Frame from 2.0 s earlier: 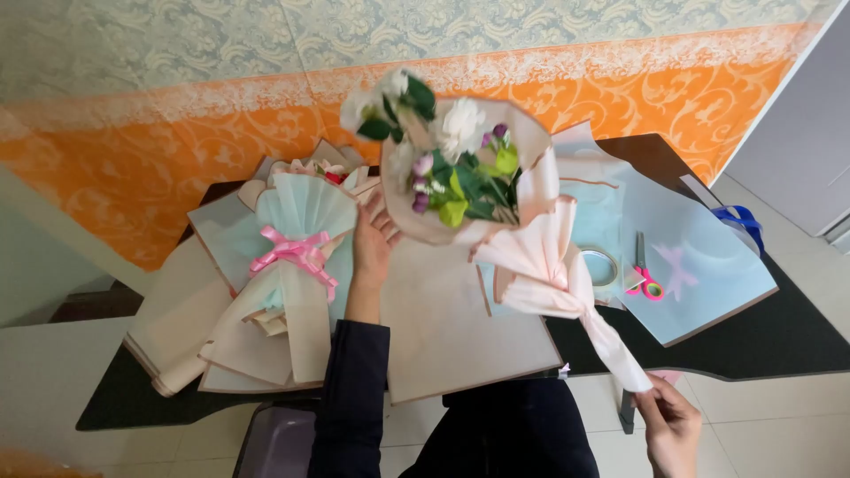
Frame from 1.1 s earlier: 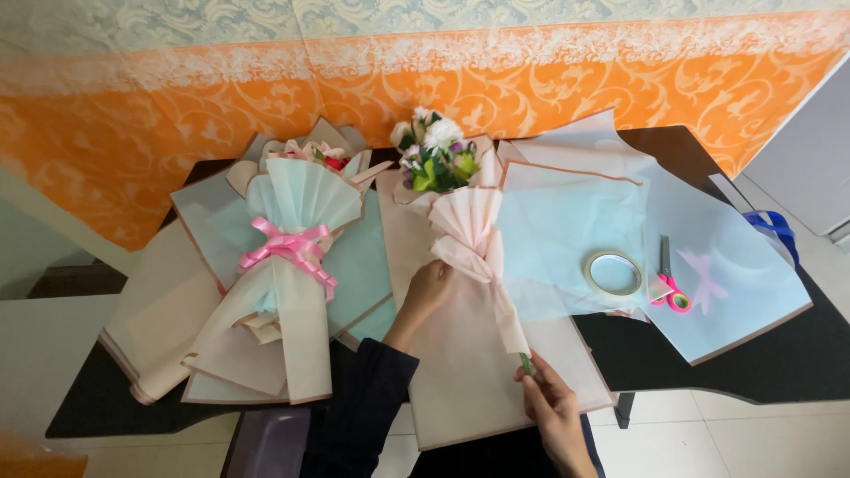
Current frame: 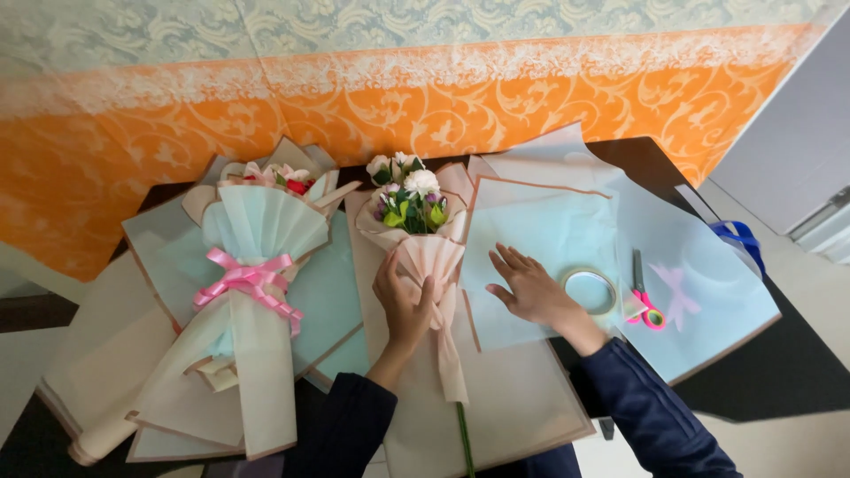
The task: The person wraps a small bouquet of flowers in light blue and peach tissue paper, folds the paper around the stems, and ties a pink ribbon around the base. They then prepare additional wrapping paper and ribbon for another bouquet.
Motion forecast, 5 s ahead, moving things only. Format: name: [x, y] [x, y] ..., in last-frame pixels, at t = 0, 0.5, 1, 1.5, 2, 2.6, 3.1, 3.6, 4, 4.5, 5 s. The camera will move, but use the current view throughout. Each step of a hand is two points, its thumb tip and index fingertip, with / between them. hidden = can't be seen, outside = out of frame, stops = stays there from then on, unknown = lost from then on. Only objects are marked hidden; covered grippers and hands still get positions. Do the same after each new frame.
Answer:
light blue square wrapping sheet: [542, 259] [542, 259] [542, 259] [547, 259] [549, 255] [554, 238] [488, 234] [460, 249] stops
roll of clear tape: [587, 291] [587, 291] [587, 291] [587, 291] [587, 291] [587, 291] [587, 291] [587, 291] [534, 273] [590, 237] [589, 240]
left hand: [434, 278]/[398, 251] [410, 264]/[384, 254] [404, 263]/[378, 255] [406, 266]/[380, 255] [408, 265]/[380, 254] [405, 266]/[377, 252] [409, 274]/[418, 263] [419, 273]/[415, 274] [420, 272]/[415, 276] [417, 271]/[413, 274] [412, 271]/[410, 271]
right hand: [490, 287]/[489, 254] [471, 272]/[481, 244] [479, 273]/[486, 242] [467, 290]/[482, 252] [479, 274]/[487, 246] [533, 260]/[514, 235] [482, 273]/[454, 261] [464, 302]/[462, 262] [517, 299]/[524, 255] [555, 240]/[559, 228] [542, 248]/[544, 249]

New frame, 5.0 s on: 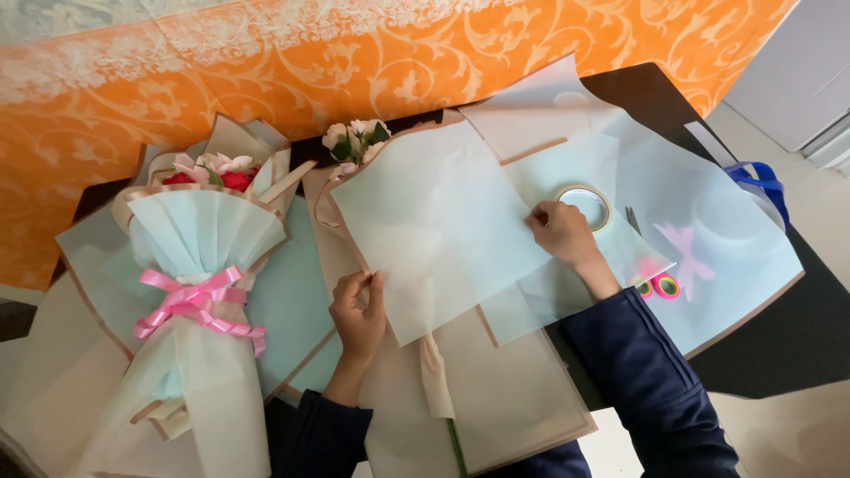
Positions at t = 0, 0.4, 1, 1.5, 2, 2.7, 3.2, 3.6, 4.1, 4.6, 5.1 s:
light blue square wrapping sheet: [436, 228] [431, 185] [406, 198] [418, 213] [456, 216] [449, 180] [451, 189] [456, 193] [438, 178] [430, 206] [429, 217]
left hand: [378, 276]/[377, 275] [347, 275]/[338, 269] [350, 268]/[330, 260] [344, 271]/[343, 265] [355, 272]/[349, 254] [338, 272]/[335, 265] [327, 271]/[326, 265] [346, 270]/[346, 267] [329, 270]/[326, 265] [312, 271]/[318, 269] [305, 272]/[317, 276]
right hand: [529, 223]/[533, 223] [541, 187]/[537, 196] [527, 199]/[524, 203] [518, 209]/[522, 230] [544, 192]/[538, 198] [556, 187]/[546, 193] [554, 187]/[543, 189] [550, 186]/[540, 187] [539, 194]/[534, 199] [531, 191]/[525, 192] [547, 186]/[540, 202]

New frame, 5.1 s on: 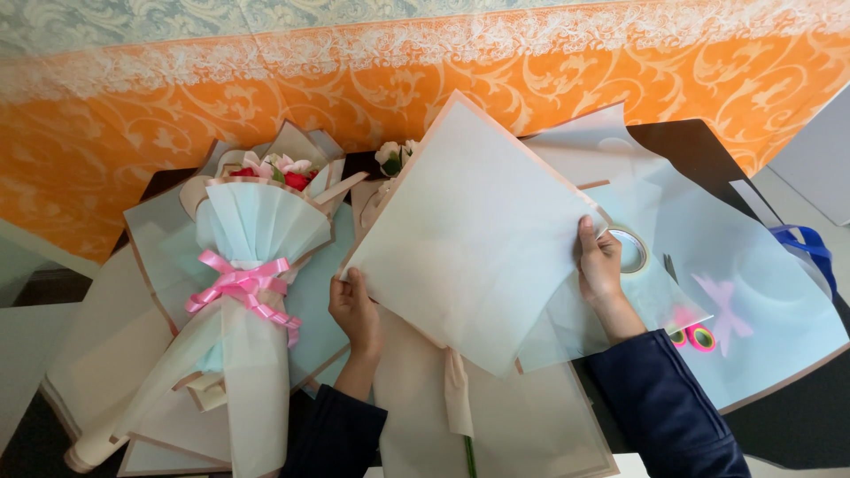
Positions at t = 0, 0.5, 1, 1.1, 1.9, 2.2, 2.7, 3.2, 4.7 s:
small bouquet in peach paper: [454, 378] [454, 378] [454, 378] [454, 378] [454, 378] [434, 265] [441, 268] [400, 312] [400, 312]
large rose and lily bouquet with pink ribbon: [247, 276] [247, 276] [247, 276] [247, 276] [247, 276] [247, 276] [247, 276] [247, 276] [252, 154]
light blue square wrapping sheet: [471, 235] [472, 236] [472, 247] [471, 247] [523, 204] [565, 187] [560, 216] [540, 240] [540, 240]
left hand: [351, 270]/[360, 275] [348, 267]/[360, 280] [348, 270]/[358, 284] [348, 271]/[358, 283] [405, 275]/[385, 261] [418, 275]/[392, 267] [419, 280]/[419, 284] outside/[241, 407] [239, 320]/[185, 262]
right hand: [587, 222]/[578, 236] [598, 215]/[581, 231] [595, 217]/[582, 232] [594, 217]/[583, 234] [636, 215]/[622, 217] [679, 211]/[663, 207] [644, 220]/[637, 211] [465, 310]/[452, 275] [276, 289]/[287, 232]

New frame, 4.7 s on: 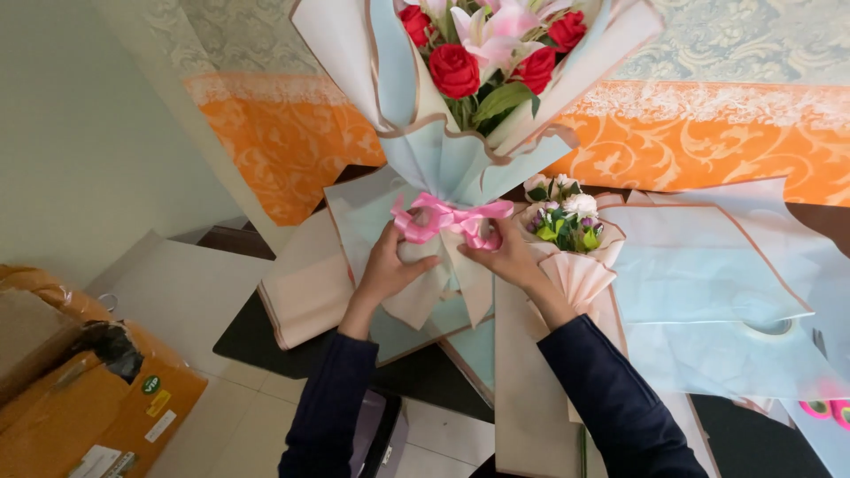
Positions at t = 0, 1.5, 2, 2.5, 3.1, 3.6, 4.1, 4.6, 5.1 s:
large rose and lily bouquet with pink ribbon: [465, 153] [508, 160] [498, 161] [506, 155] [482, 169] [437, 173] [466, 103] [435, 110] [441, 125]
left hand: [442, 260]/[414, 213] [447, 273]/[423, 209] [430, 285]/[420, 260] [440, 310]/[431, 293] [440, 249]/[439, 221] [385, 264]/[396, 243] [391, 232]/[386, 220] [390, 227]/[381, 220] [402, 231]/[390, 220]
right hand: [461, 250]/[476, 212] [485, 243]/[495, 200] [496, 245]/[500, 203] [505, 243]/[506, 206] [495, 253]/[495, 218] [460, 255]/[455, 232] [474, 171]/[478, 143] [451, 171]/[453, 152] [452, 181]/[455, 161]

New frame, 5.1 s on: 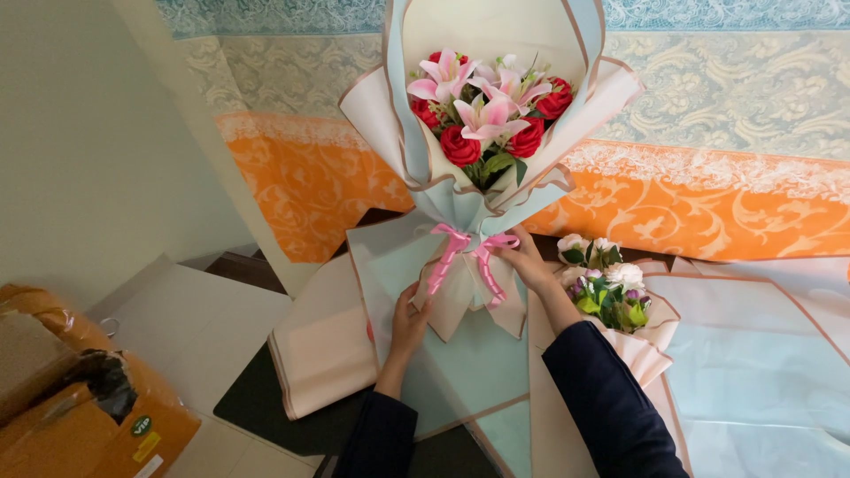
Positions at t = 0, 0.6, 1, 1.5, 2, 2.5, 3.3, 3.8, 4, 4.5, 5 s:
large rose and lily bouquet with pink ribbon: [478, 186] [480, 188] [484, 185] [487, 201] [479, 199] [476, 211] [483, 200] [435, 217] [409, 256] [403, 297] [391, 300]
left hand: [432, 299]/[418, 284] [432, 301]/[418, 286] [421, 299]/[406, 283] [467, 279]/[466, 255] [487, 257]/[496, 257] [478, 258]/[478, 211] [362, 234]/[321, 204] [370, 228]/[393, 222] [370, 252]/[395, 257] [373, 305]/[384, 315] [342, 333]/[355, 347]
right hand: [490, 248]/[492, 226] [491, 253]/[496, 229] [500, 255]/[505, 229] [503, 277]/[508, 268] [492, 286]/[504, 284] [490, 293]/[504, 294] [502, 289]/[510, 266] [450, 296]/[450, 270] [421, 318]/[421, 296] [407, 324]/[413, 327] [394, 323]/[401, 336]

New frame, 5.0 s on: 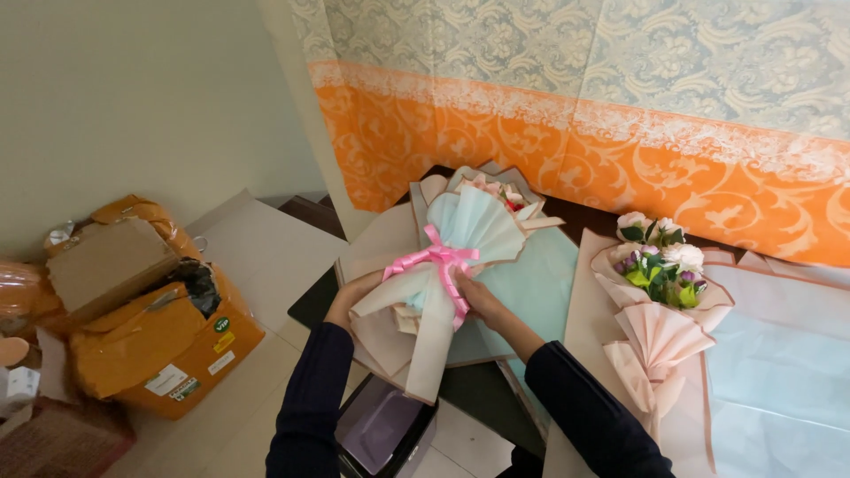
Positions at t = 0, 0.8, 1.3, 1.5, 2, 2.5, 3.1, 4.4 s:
small bouquet in peach paper: [660, 332] [660, 332] [660, 332] [658, 328] [663, 313] [661, 302] [662, 307] [672, 307]
left hand: [403, 269]/[411, 286] [472, 318]/[470, 288] [618, 389]/[611, 354] [635, 369]/[623, 341] [658, 343]/[633, 319] [626, 318]/[616, 297] [640, 346]/[621, 351] [638, 339]/[633, 342]
right hand: [452, 266]/[454, 282] [484, 297]/[479, 288] [664, 347]/[656, 335] [702, 375]/[693, 378] [653, 353]/[654, 358] [667, 352]/[676, 348] [674, 344]/[676, 353] [661, 346]/[664, 349]

